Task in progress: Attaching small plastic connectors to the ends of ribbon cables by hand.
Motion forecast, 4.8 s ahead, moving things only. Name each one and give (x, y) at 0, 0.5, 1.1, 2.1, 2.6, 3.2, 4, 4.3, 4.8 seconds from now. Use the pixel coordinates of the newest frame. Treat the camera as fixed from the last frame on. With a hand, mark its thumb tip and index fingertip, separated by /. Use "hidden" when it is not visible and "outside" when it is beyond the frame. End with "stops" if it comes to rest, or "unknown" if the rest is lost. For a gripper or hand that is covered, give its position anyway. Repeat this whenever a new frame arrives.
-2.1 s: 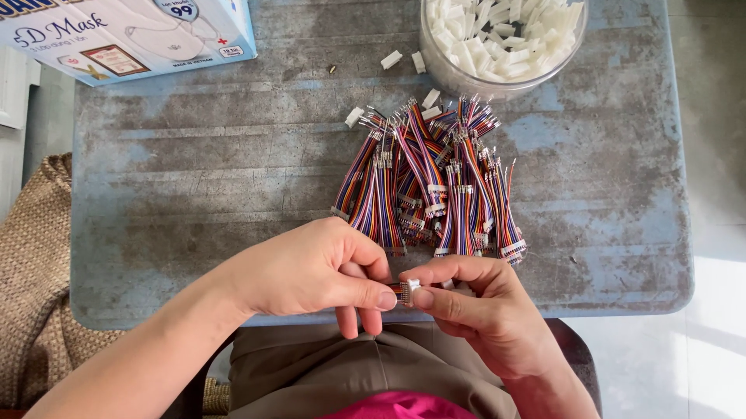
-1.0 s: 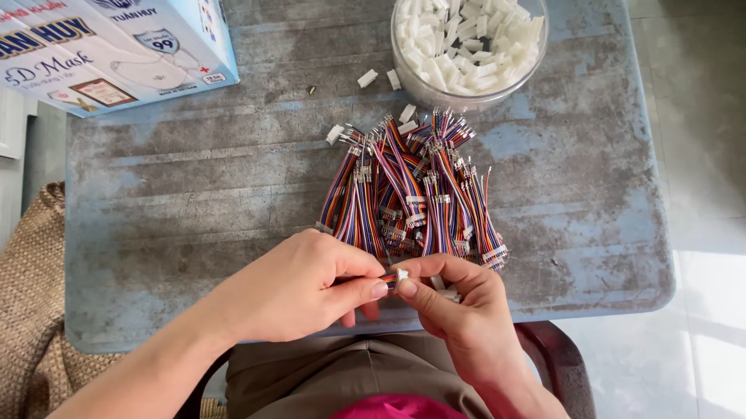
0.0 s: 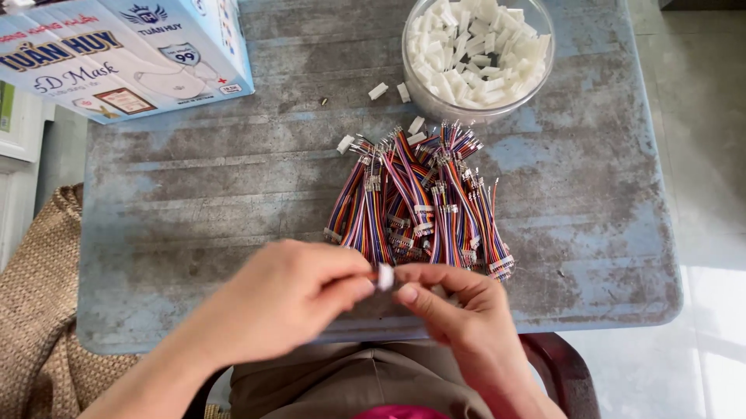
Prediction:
multicolored ribbon cable: (371, 277) (255, 242) stops
multicolored ribbon cable: hidden (375, 230) (398, 261) (367, 343) (387, 300) (381, 321) (383, 320) (387, 320) (378, 335)
small white plastic connector: (385, 277) (296, 225) stops
small white plastic connector: hidden hidden hidden hidden hidden (421, 288) (408, 305) (403, 311) (401, 315)
handful of white plastic connectors: hidden hidden hidden hidden (424, 317) (424, 330) hidden hidden (451, 321)
left hand: (364, 284)/(342, 298) (339, 269)/(337, 267) (385, 298)/(399, 292) (403, 311)/(420, 326) (381, 311)/(386, 334) (376, 340)/(390, 344) (371, 339)/(377, 358) (374, 337)/(380, 356) (369, 354)/(366, 373)
right hand: (407, 290)/(402, 275) (385, 276)/(396, 269) (398, 313)/(403, 350) (408, 283)/(392, 282) (419, 282)/(400, 264) (411, 297)/(397, 258) (396, 322)/(381, 304) (409, 319)/(391, 304) (407, 330)/(394, 308)

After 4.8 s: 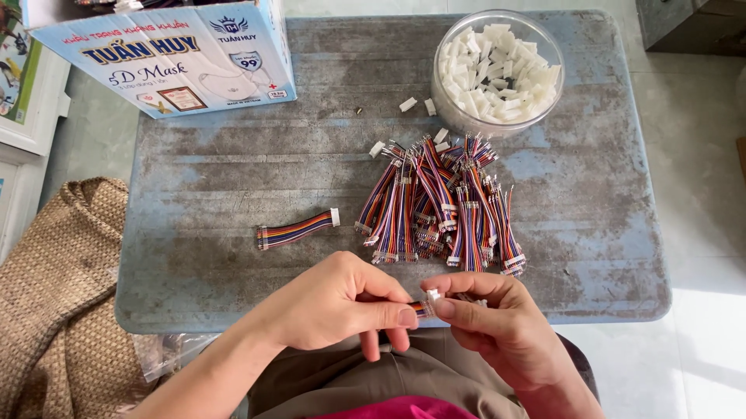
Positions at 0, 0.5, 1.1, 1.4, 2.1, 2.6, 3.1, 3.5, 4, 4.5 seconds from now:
multicolored ribbon cable: (417, 310) (418, 312) (414, 310) (412, 309) (413, 310) (413, 306) (415, 290) (409, 287) (412, 286) (413, 278)
small white plastic connector: (432, 297) (434, 304) (430, 305) (428, 305) (429, 310) (429, 305) (426, 286) (422, 286) (423, 286) (427, 279)
left hand: (418, 319)/(412, 338) (417, 321)/(407, 340) (414, 322)/(396, 338) (412, 323)/(397, 337) (411, 318)/(388, 333) (414, 313)/(391, 327) (421, 305)/(405, 324) (407, 301)/(388, 322) (406, 293)/(376, 308) (415, 283)/(393, 291)
right hand: (439, 309)/(426, 292) (439, 315)/(426, 298) (439, 314)/(427, 298) (436, 313)/(426, 295) (433, 316)/(427, 303) (432, 310)/(427, 297) (431, 294)/(427, 287) (422, 297)/(418, 289) (420, 295)/(419, 287) (432, 285)/(426, 275)

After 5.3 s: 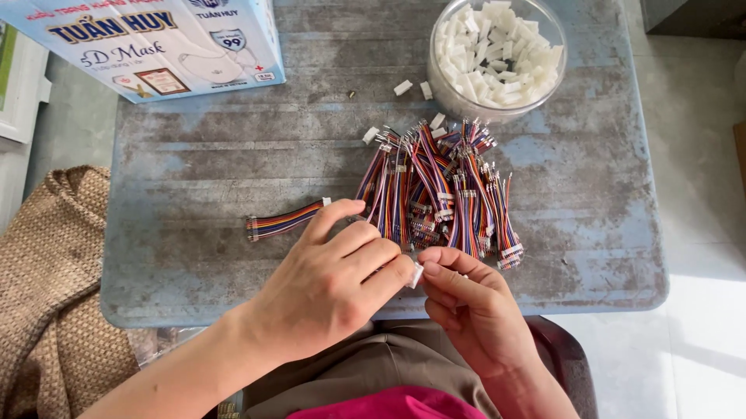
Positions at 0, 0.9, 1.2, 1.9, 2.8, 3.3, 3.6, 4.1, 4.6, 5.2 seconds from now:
multicolored ribbon cable: (409, 271) (410, 263) (410, 263) (411, 251) (418, 255) (418, 261) (413, 265) (290, 200) (274, 210) (274, 210)
multicolored ribbon cable: hidden hidden hidden hidden hidden hidden hidden hidden (469, 168) (476, 233)
small white plastic connector: (416, 275) (422, 264) (422, 267) (429, 264) (428, 256) (427, 258) (420, 258) (309, 192) (302, 181) (302, 181)
left hand: (412, 264)/(394, 273) (398, 260)/(392, 264) (389, 262)/(385, 269) (407, 254)/(396, 265) (402, 248)/(392, 267) (404, 253)/(400, 269) (402, 254)/(397, 271) (300, 202)/(299, 207) (439, 238)/(450, 211) (416, 178)/(422, 157)
right hand: (426, 271)/(421, 262) (441, 256)/(428, 252) (439, 263)/(438, 255) (446, 263)/(437, 249) (438, 264)/(428, 244) (438, 267)/(428, 249) (428, 267)/(420, 254) (452, 212)/(458, 201) (510, 186)/(505, 203) (505, 272)/(512, 299)

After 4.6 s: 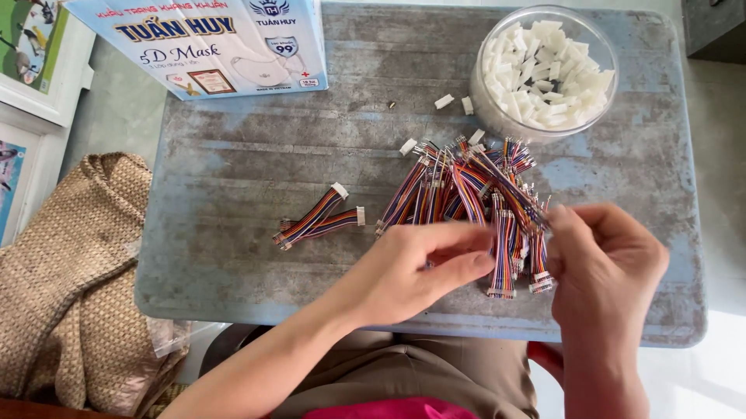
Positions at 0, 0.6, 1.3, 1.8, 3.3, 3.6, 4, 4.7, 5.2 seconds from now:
multicolored ribbon cable: (511, 190) (513, 256) (465, 255) (450, 321) (446, 307) (449, 306) (449, 303) (449, 296) (447, 293)
left hand: (483, 261)/(489, 232) (459, 197)/(459, 173) (477, 229)/(501, 226) (496, 297)/(497, 310) (451, 318)/(439, 336) (453, 315)/(438, 333) (452, 313)/(435, 328) (448, 305)/(432, 322) (452, 304)/(433, 324)
right hand: (553, 211)/(547, 228) (542, 298)/(548, 327) (479, 302)/(469, 310) (495, 268)/(479, 263) (474, 311)/(458, 296) (474, 311)/(457, 293) (473, 312)/(459, 294) (469, 306)/(462, 294) (460, 298)/(459, 289)

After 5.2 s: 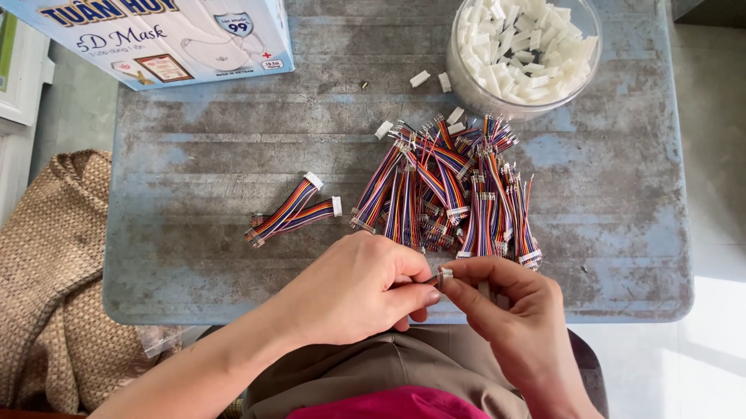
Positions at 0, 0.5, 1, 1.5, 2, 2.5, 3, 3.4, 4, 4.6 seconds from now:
multicolored ribbon cable: (431, 280) (425, 273) (426, 267) (417, 275) (420, 267) (423, 269) (426, 269) (429, 261) (434, 258) (437, 262)
small white plastic connector: (446, 274) (442, 270) (441, 265) (436, 267) (434, 263) (436, 264) (437, 264) (440, 257) (452, 257) (451, 257)
handful of white plastic connectors: hidden (478, 285) (478, 283) (472, 281) hidden hidden hidden hidden (494, 302) hidden
left hand: (435, 292)/(416, 314) (430, 283)/(413, 307) (426, 274)/(409, 297) (416, 280)/(418, 302) (415, 276)/(393, 299) (418, 275)/(397, 296) (422, 273)/(391, 288) (425, 258)/(413, 268) (428, 270)/(419, 272) (429, 263)/(422, 271)
right hand: (446, 285)/(445, 276) (439, 282)/(442, 272) (437, 280)/(440, 272) (436, 282)/(434, 271) (435, 274)/(431, 264) (438, 276)/(432, 268) (433, 279)/(431, 267) (446, 269)/(438, 261) (456, 265)/(450, 259) (453, 266)/(448, 263)

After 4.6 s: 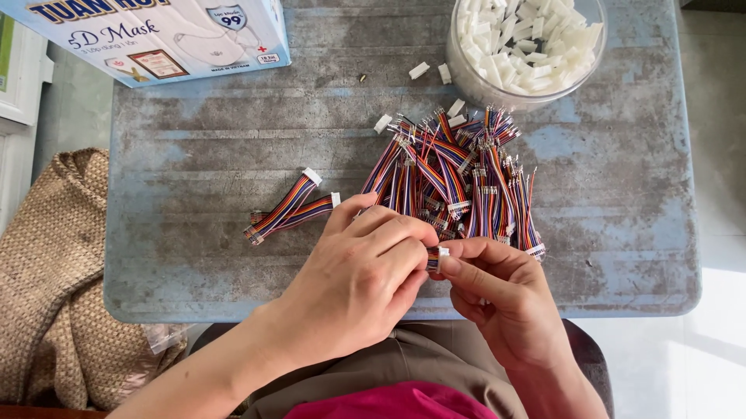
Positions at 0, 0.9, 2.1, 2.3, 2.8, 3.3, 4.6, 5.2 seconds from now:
multicolored ribbon cable: (430, 260) (417, 255) (299, 205) stops
multicolored ribbon cable: hidden hidden (484, 245) (461, 247) (446, 270) (451, 354) (444, 266) (447, 302)
small white plastic connector: (443, 255) (428, 257) (333, 173) stops
small white plastic connector: hidden hidden hidden hidden hidden hidden (488, 288) (482, 261)
handful of white plastic connectors: hidden hidden hidden hidden hidden hidden (501, 297) (500, 320)
left hand: (422, 261)/(415, 269) (409, 249)/(398, 261) (506, 297)/(526, 275) (498, 285)/(514, 274) (447, 242)/(475, 236) (484, 323)/(493, 335) (443, 282)/(453, 288) (448, 313)/(451, 327)
right hand: (448, 263)/(443, 260) (454, 262)/(444, 254) (486, 293)/(476, 316) (478, 296)/(462, 288) (464, 312)/(457, 323) (487, 292)/(462, 300) (495, 276)/(478, 231) (491, 268)/(460, 240)

